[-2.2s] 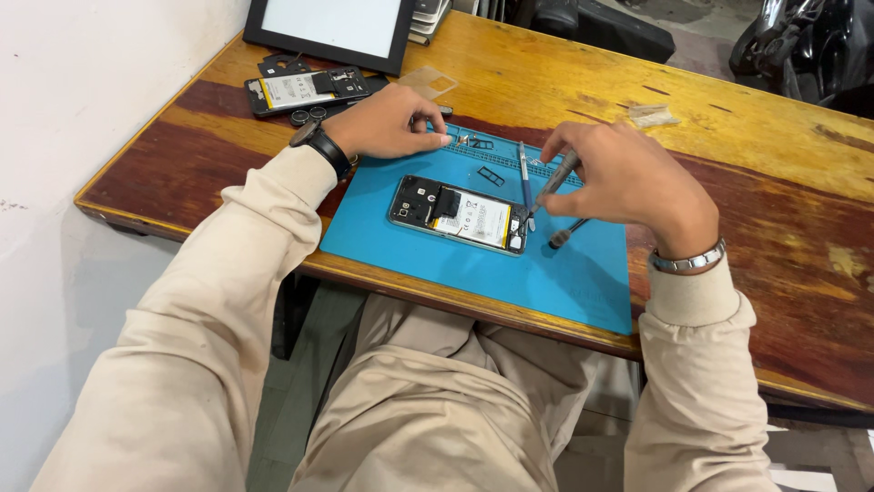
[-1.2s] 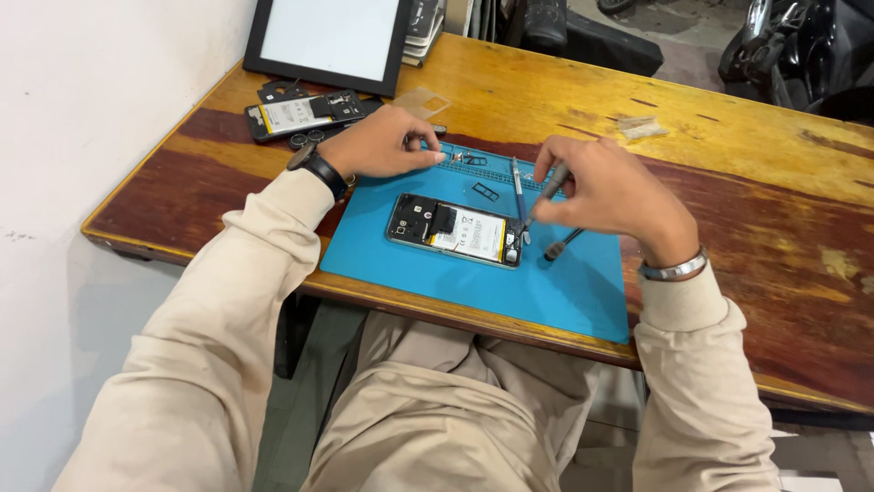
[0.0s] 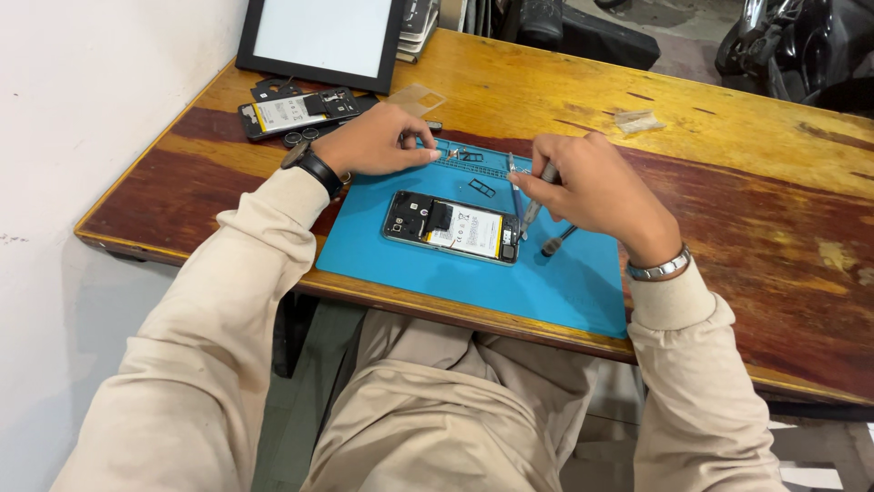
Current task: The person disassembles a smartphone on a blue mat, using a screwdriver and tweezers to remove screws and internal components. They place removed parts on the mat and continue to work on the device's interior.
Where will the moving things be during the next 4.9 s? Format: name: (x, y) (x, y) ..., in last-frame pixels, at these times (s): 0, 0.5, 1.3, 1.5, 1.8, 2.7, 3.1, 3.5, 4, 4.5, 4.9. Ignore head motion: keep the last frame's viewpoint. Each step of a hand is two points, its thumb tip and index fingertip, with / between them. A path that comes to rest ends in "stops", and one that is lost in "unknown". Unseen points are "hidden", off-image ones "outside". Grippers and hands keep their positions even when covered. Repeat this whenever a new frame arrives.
right hand: (511, 179)/(543, 185) (499, 171)/(540, 175) (515, 171)/(544, 182) (514, 173)/(544, 183) (508, 170)/(539, 184) (526, 203)/(519, 167) (531, 210)/(530, 176) (523, 220)/(515, 185) (514, 195)/(524, 175) (517, 207)/(521, 174) (533, 180)/(526, 161)

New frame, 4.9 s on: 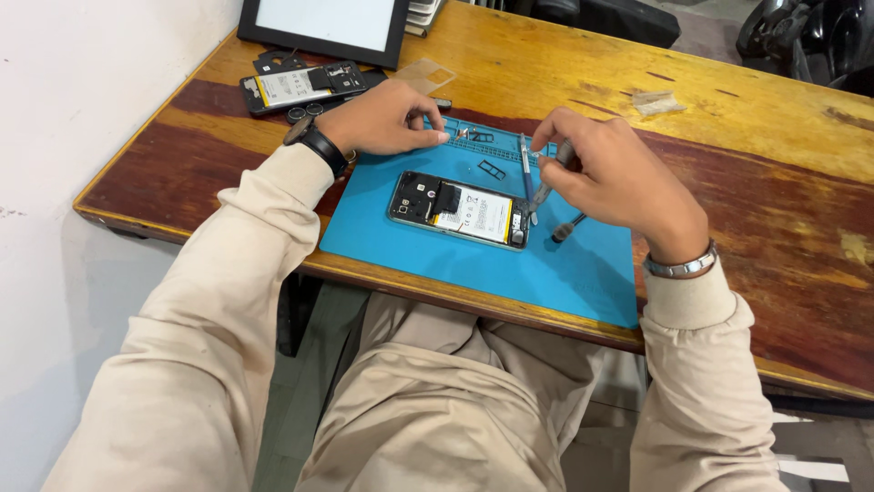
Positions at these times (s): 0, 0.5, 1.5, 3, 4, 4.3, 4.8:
right hand: (548, 164)/(541, 144) (542, 178)/(526, 162) (537, 193)/(530, 182) (536, 190)/(527, 178) (540, 189)/(530, 177) (539, 188)/(530, 176) (532, 187)/(527, 175)

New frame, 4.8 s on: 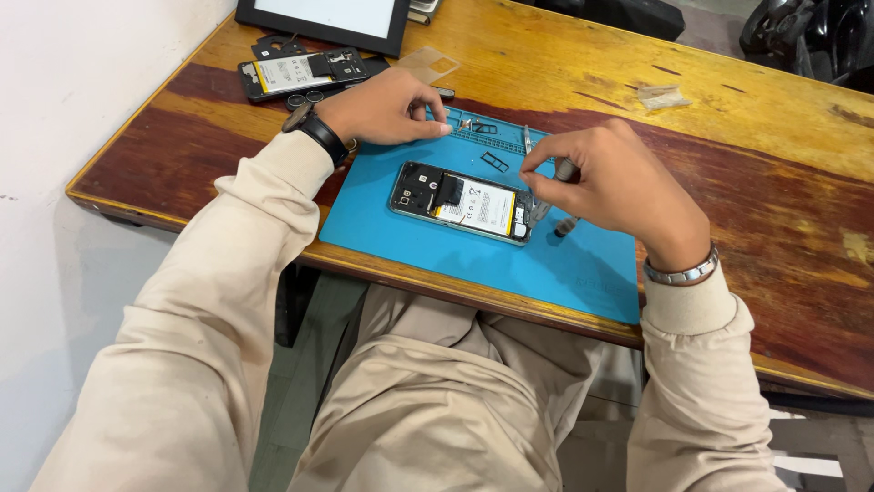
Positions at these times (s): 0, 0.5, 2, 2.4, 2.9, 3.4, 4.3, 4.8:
left hand: (447, 133)/(438, 124) (450, 142)/(442, 125) (507, 256)/(523, 204) (509, 256)/(538, 207) (507, 254)/(536, 208) (510, 258)/(534, 210) (509, 255)/(527, 205) (502, 175)/(496, 148)
right hand: (535, 182)/(530, 170) (529, 186)/(523, 172) (539, 192)/(532, 176) (551, 190)/(539, 174) (545, 200)/(537, 177) (558, 177)/(558, 164) (543, 169)/(554, 155) (538, 193)/(529, 158)

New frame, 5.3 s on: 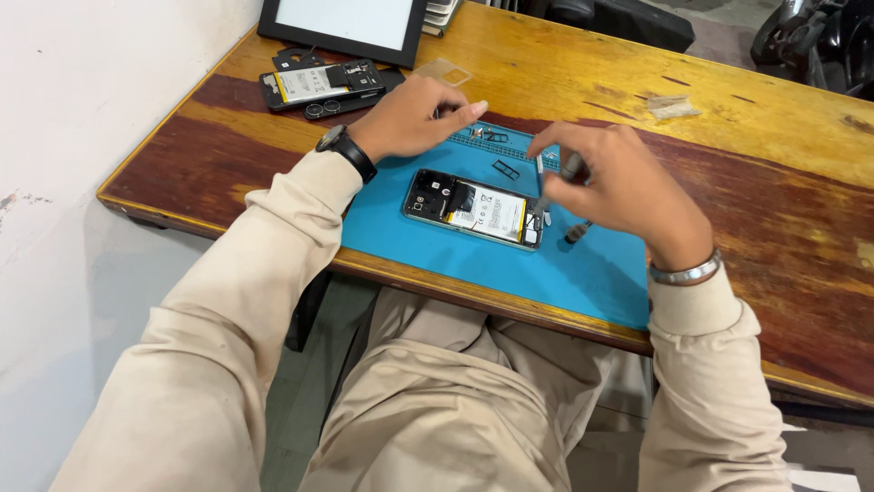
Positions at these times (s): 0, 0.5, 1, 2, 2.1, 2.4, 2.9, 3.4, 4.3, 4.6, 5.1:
left hand: (480, 112)/(460, 126) (489, 132)/(476, 132) (513, 166)/(538, 159) (492, 159)/(479, 159) (492, 161)/(478, 161) (494, 166)/(477, 164) (509, 187)/(514, 172) (537, 223)/(560, 185) (557, 213)/(562, 208) (560, 200)/(569, 193) (552, 186)/(538, 186)
right hand: (544, 188)/(533, 160) (541, 206)/(520, 161) (522, 170)/(511, 140) (566, 123)/(564, 123) (565, 124)/(561, 125) (562, 128)/(559, 129) (562, 113)/(568, 129) (541, 159)/(523, 144) (561, 154)/(540, 142) (571, 150)/(555, 139) (555, 137)/(555, 153)

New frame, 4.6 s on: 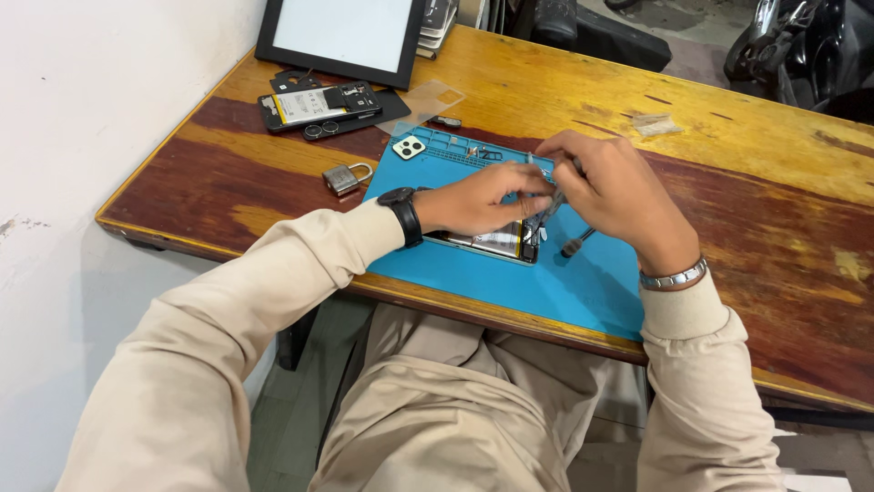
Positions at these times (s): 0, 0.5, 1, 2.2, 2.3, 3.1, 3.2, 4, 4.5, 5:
grey precision screwdriver: (557, 197) (551, 199) (553, 199) (471, 156) (472, 153) (499, 138) (499, 138) (474, 154) (464, 159) (460, 160)
left hand: (550, 209)/(559, 203) (543, 196)/(529, 196) (494, 125)/(478, 140) (452, 170)/(469, 160) (458, 175)/(467, 166) (449, 211)/(454, 203) (452, 210)/(454, 203) (457, 164)/(453, 157) (444, 144)/(458, 154) (459, 168)/(447, 160)
right hand: (560, 162)/(545, 151) (545, 149)/(545, 165) (549, 144)/(562, 165) (462, 105)/(459, 121) (462, 105)/(462, 120) (497, 77)/(491, 92) (496, 78)/(491, 91) (464, 104)/(460, 117) (455, 122)/(453, 130) (446, 123)/(450, 127)

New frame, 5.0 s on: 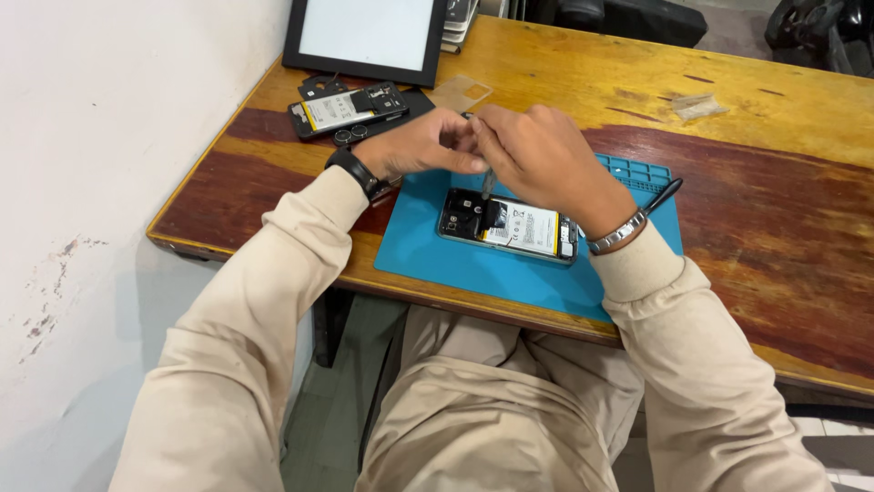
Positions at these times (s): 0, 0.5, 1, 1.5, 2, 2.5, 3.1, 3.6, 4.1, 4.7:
left hand: (489, 173)/(476, 165) (492, 175)/(457, 158) (488, 171)/(496, 168) (490, 169)/(491, 156) (485, 167)/(493, 144) (494, 185)/(502, 160) (497, 191)/(502, 175) (490, 187)/(494, 175) (488, 198)/(483, 190) (487, 199)/(480, 186)

